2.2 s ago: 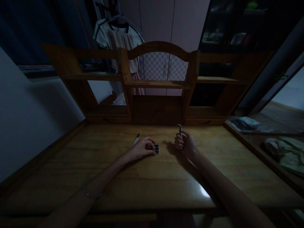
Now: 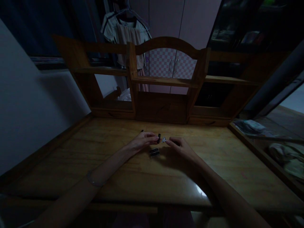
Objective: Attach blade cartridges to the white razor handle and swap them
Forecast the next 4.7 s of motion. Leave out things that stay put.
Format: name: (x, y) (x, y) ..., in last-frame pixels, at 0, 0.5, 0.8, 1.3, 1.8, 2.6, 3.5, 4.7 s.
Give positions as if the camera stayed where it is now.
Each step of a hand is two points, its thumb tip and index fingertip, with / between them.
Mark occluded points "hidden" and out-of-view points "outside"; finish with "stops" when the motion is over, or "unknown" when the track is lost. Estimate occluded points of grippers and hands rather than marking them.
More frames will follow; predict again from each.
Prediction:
left hand: (158, 139)/(160, 139) (159, 141)/(159, 141) (159, 142)/(158, 141) (160, 143)/(162, 140) (159, 143)/(160, 141) (159, 141)/(162, 138) (159, 140)/(161, 138) (160, 145)/(161, 142)

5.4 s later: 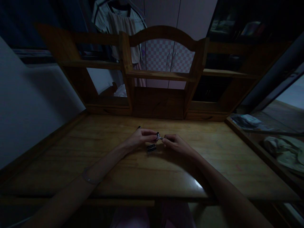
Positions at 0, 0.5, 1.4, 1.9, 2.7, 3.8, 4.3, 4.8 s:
razor handle: (163, 138) (166, 136) (164, 134) (170, 132) (169, 137) (256, 141) (250, 151) (250, 154)
dark blade cartridge: (157, 136) (157, 132) (156, 131) (164, 124) (157, 130) (244, 132) (241, 143) (243, 142)
clear cartridge tray: (152, 149) (152, 149) (152, 149) (152, 149) (152, 149) (228, 151) (232, 149) (231, 150)
left hand: (157, 138)/(159, 135) (154, 130)/(158, 131) (151, 130)/(156, 131) (150, 128)/(157, 130) (157, 134)/(156, 130) (234, 159)/(230, 149) (239, 154)/(233, 142) unknown
right hand: (163, 140)/(166, 147) (164, 139)/(165, 142) (164, 136)/(164, 140) (170, 129)/(167, 136) (166, 135)/(165, 137) (254, 140)/(250, 140) (249, 147)/(250, 151) (257, 160)/(255, 157)

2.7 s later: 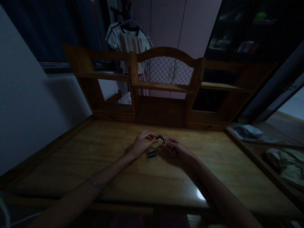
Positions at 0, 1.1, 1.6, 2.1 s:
razor handle: (169, 144) (252, 151) (248, 162) (248, 165)
dark blade cartridge: (158, 137) (240, 142) (239, 153) (240, 152)
clear cartridge tray: (152, 155) (225, 160) (230, 159) (229, 160)
left hand: (158, 141)/(157, 137) (232, 169)/(228, 158) (236, 164)/(230, 151) unknown
right hand: (166, 142)/(165, 144) (250, 150)/(247, 151) (246, 158)/(248, 161) (255, 171)/(253, 168)

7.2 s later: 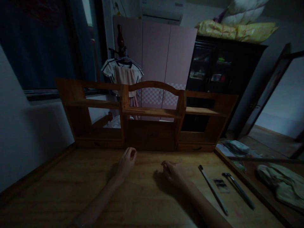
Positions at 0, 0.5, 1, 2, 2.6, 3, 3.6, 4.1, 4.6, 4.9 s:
razor handle: (240, 191) (240, 191) (241, 184) (158, 173) (162, 174) (163, 177) (164, 180) stops
dark blade cartridge: (227, 175) (227, 175) (229, 175) (157, 164) (158, 168) stops
white toothbrush with dark bristles: (213, 189) (213, 189) (213, 189) (133, 187) (131, 188) stops
left hand: (135, 153)/(136, 154) (135, 153)/(136, 156) (133, 155)/(136, 154) (141, 163)/(142, 162) (143, 167)/(144, 164) (142, 167)/(143, 164) (141, 165)/(143, 164) (141, 165)/(143, 164) (142, 168)/(143, 164) (140, 167)/(143, 164)

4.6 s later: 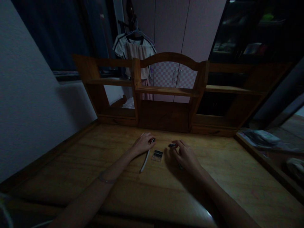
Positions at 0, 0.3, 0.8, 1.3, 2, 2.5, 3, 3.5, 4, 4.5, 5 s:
right hand: (175, 149)/(172, 144) (175, 148)/(172, 145) (174, 149)/(172, 147) (174, 149)/(171, 148) (175, 150)/(177, 147) stops

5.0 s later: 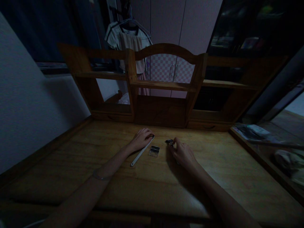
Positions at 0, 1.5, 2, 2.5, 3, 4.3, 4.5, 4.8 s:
white toothbrush with dark bristles: (142, 151) (136, 151) stops

